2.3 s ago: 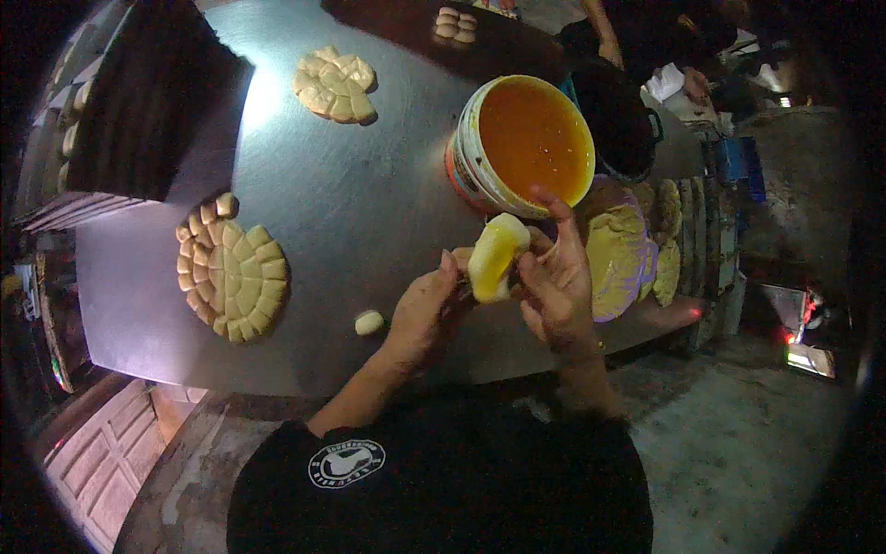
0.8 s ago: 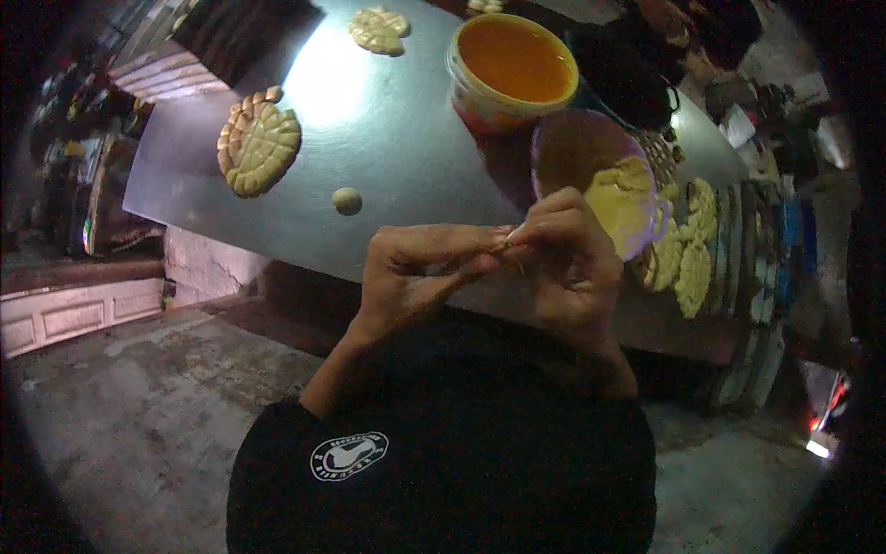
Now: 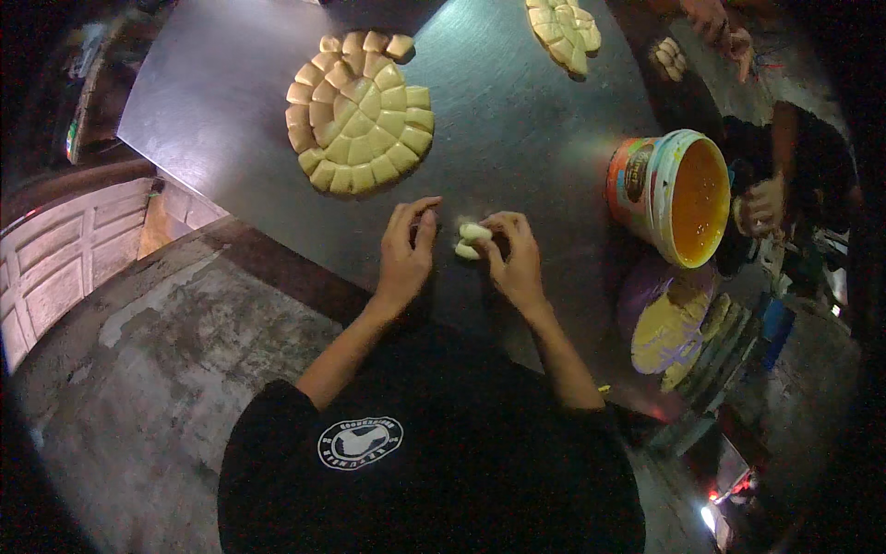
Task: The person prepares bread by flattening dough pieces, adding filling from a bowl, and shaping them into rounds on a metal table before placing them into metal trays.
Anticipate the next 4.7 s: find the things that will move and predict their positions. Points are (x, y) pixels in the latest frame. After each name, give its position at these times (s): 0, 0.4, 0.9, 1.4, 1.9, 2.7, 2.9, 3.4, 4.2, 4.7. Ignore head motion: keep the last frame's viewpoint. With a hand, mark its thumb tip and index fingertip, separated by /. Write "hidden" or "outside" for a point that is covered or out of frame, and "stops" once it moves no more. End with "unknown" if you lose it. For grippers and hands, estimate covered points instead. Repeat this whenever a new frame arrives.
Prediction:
pale dough piece: (400, 47) (400, 47) (494, 259) (611, 449) (685, 266) (627, 256) (633, 264) (625, 383) (606, 423) (484, 220)
left hand: (434, 216)/(437, 201) (416, 226)/(420, 213) (469, 276)/(465, 244) (589, 486)/(635, 453) (603, 324)/(611, 283) (565, 192)/(607, 223) (588, 247)/(606, 241) (627, 372)/(630, 350) (608, 399)/(612, 378) (437, 226)/(441, 212)
right hand: (483, 241)/(488, 221) (435, 57)/(445, 48) (501, 277)/(509, 248) (622, 434)/(656, 383) (685, 281)/(697, 258) (640, 279)/(654, 237) (626, 298)/(655, 254) (606, 406)/(630, 401) (588, 434)/(634, 419) (490, 230)/(496, 211)

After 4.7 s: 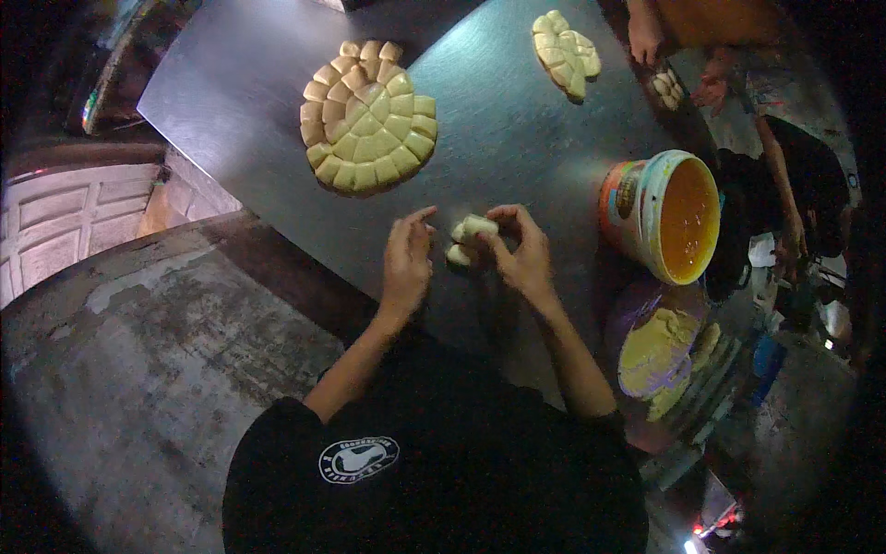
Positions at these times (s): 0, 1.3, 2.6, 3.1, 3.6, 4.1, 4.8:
pale dough piece: (478, 227) (466, 211) stops
pale dough piece: (425, 105) (618, 425) (636, 321) (605, 296) (584, 426) (566, 458) (495, 263)
left hand: (432, 228)/(437, 216) (594, 448)/(605, 414) (614, 302)/(612, 315) (595, 319)/(600, 281) (586, 394)/(585, 382) (577, 427)/(576, 408) (440, 250)/(445, 242)
right hand: (483, 238)/(491, 220) (597, 415)/(612, 391) (642, 331)/(649, 311) (587, 319)/(608, 297) (579, 431)/(595, 427) (561, 461)/(592, 447) (501, 262)/(508, 257)

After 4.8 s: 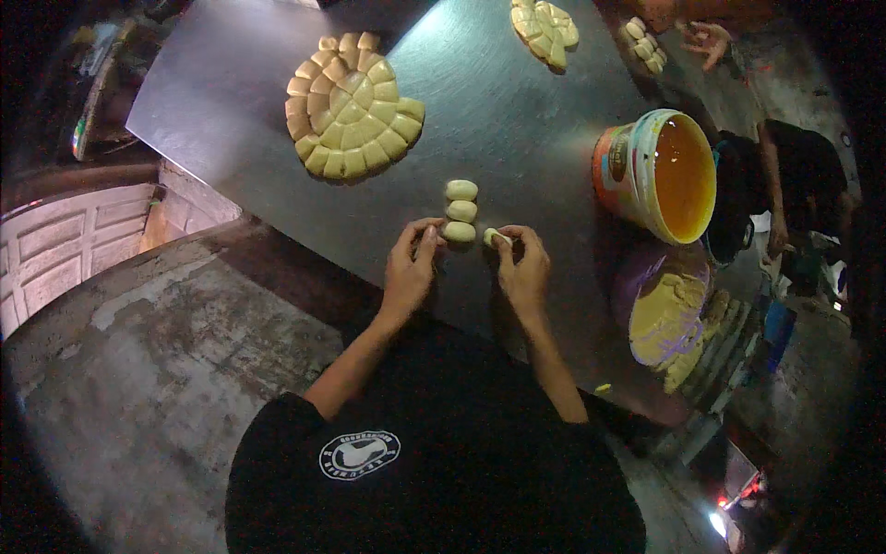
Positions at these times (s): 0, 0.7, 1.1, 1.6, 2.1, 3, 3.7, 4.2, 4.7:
pale dough piece: (411, 108) (397, 121) (572, 360) (618, 327) (645, 304) (619, 287) (597, 428) (586, 427) (507, 294)
left hand: (435, 229)/(440, 221) (392, 242)/(403, 238) (558, 354)/(568, 329) (608, 485)/(637, 451) (618, 335)/(628, 293) (598, 272)/(602, 271) (600, 402)/(599, 389) (593, 402)/(593, 381) (492, 285)/(492, 266)
right hand: (499, 238)/(506, 232) (384, 126)/(403, 109) (570, 390)/(610, 364) (627, 427)/(653, 385) (646, 312)/(663, 289) (621, 316)/(636, 285) (593, 436)/(609, 434) (584, 443)/(617, 434) (504, 296)/(515, 272)

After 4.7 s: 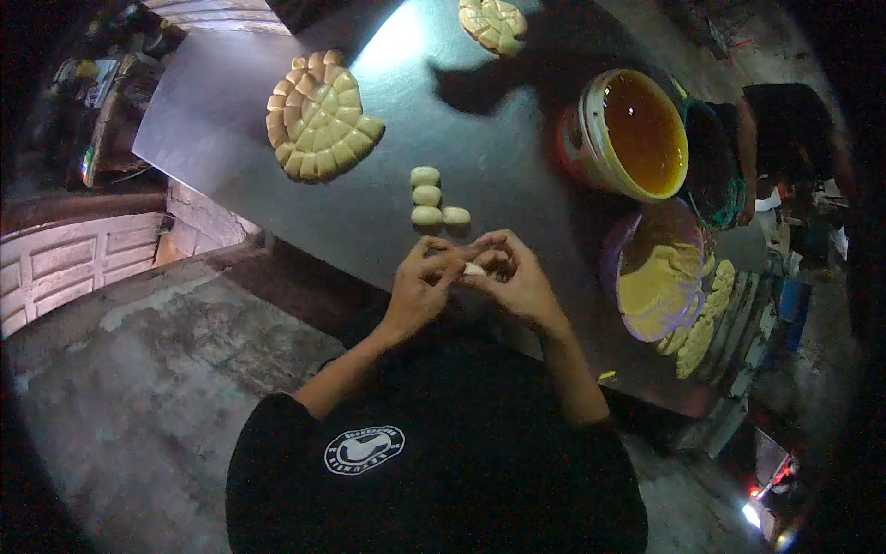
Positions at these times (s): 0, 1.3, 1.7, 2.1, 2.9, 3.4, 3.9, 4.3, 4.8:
pale dough piece: (475, 269) (453, 201) stops
pale dough piece: (371, 129) (391, 127) (603, 338) hidden hidden (604, 255) (611, 313) (602, 394) (564, 385)
left hand: (460, 261)/(460, 245) (369, 207)/(359, 194) (581, 321)/(588, 296) (615, 444)/(640, 395) (585, 267)/(587, 267) (578, 220)/(590, 242) (600, 321)/(606, 286) (591, 363)/(590, 352) (569, 342)/(565, 324)
right hand: (471, 271)/(481, 247) (377, 147)/(393, 134) (600, 356)/(626, 317) (623, 380)/(634, 342) (630, 242)/(625, 248) (623, 267)/(629, 250) (597, 333)/(618, 308) (600, 398)/(611, 393) (566, 399)/(595, 371)

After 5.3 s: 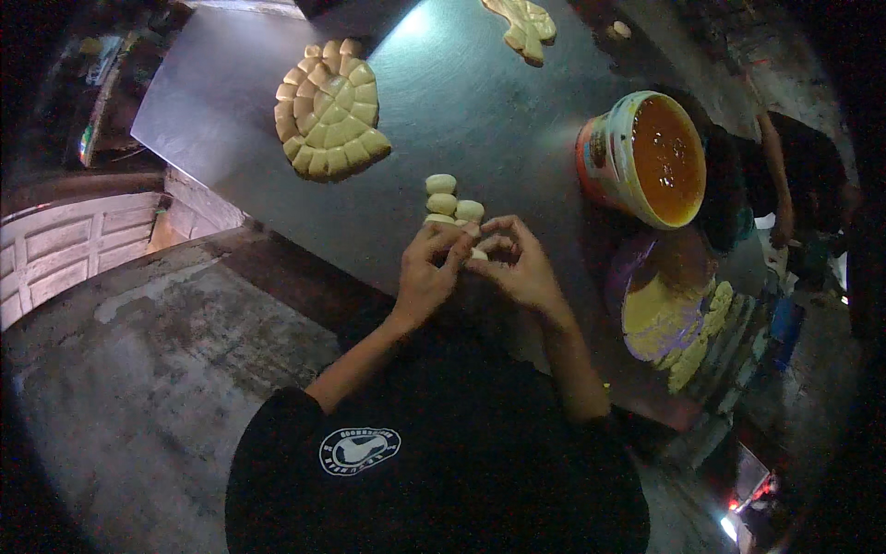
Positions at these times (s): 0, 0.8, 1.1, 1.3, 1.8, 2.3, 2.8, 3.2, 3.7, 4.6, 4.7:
pale dough piece: (478, 255) (468, 191) stops
pale dough piece: (375, 144) (350, 157) (449, 278) (583, 331) (665, 275) (706, 239) (680, 197) (661, 262) (650, 377) (593, 401) (577, 395)
left hand: (464, 237)/(461, 222) (357, 201)/(342, 175) (433, 237)/(451, 231) (562, 327)/(570, 299) (612, 472)/(654, 437) (629, 292)/(633, 250) (601, 231)/(607, 228) (632, 242)/(643, 257) (638, 395)/(651, 355) (595, 371)/(598, 351) (589, 359)/(593, 341)
right hand: (474, 258)/(486, 233) (354, 157)/(366, 151) (463, 286)/(476, 271) (576, 364)/(611, 326) (630, 413)/(654, 371) (709, 248)/(718, 227) (700, 179)/(687, 184) (687, 263)/(690, 238) (632, 386)/(659, 375) (580, 410)/(621, 388) (570, 409)/(612, 386)

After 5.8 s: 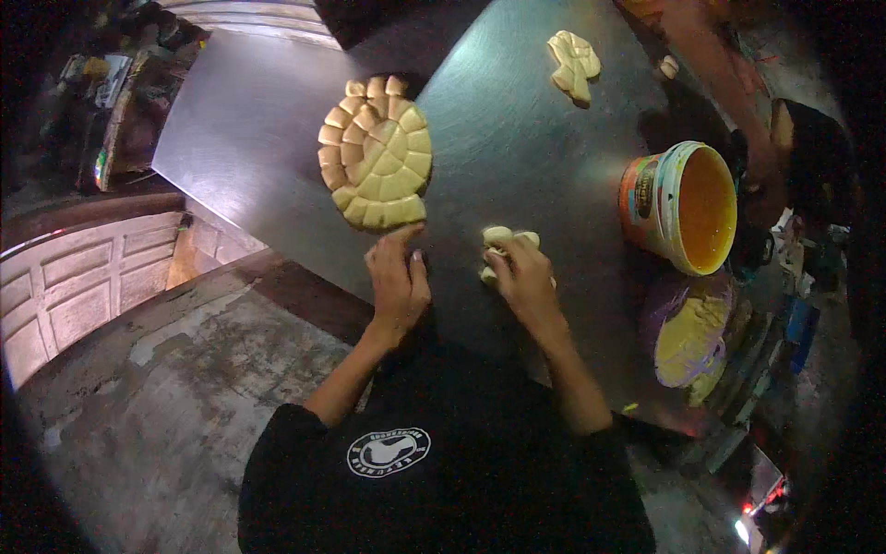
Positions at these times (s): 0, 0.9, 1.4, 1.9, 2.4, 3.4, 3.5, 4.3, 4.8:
pale dough piece: (414, 209) (672, 421) (726, 300) (740, 226) (735, 240) (673, 441) (655, 447) (604, 432) (567, 275)
left hand: (420, 254)/(419, 228) (664, 408)/(677, 381) (646, 489)/(683, 458) (671, 325)/(680, 293) (676, 308)/(681, 295) (665, 432)/(671, 410) (655, 421)/(654, 407) (595, 395)/(590, 391) (505, 278)/(503, 270)
right hand: (484, 251)/(486, 236) (660, 422)/(673, 389) (686, 454)/(687, 393) (737, 226)/(744, 214) (743, 237)/(742, 227) (649, 440)/(670, 439) (641, 446)/(655, 450) (596, 434)/(617, 417) (564, 278)/(573, 266)

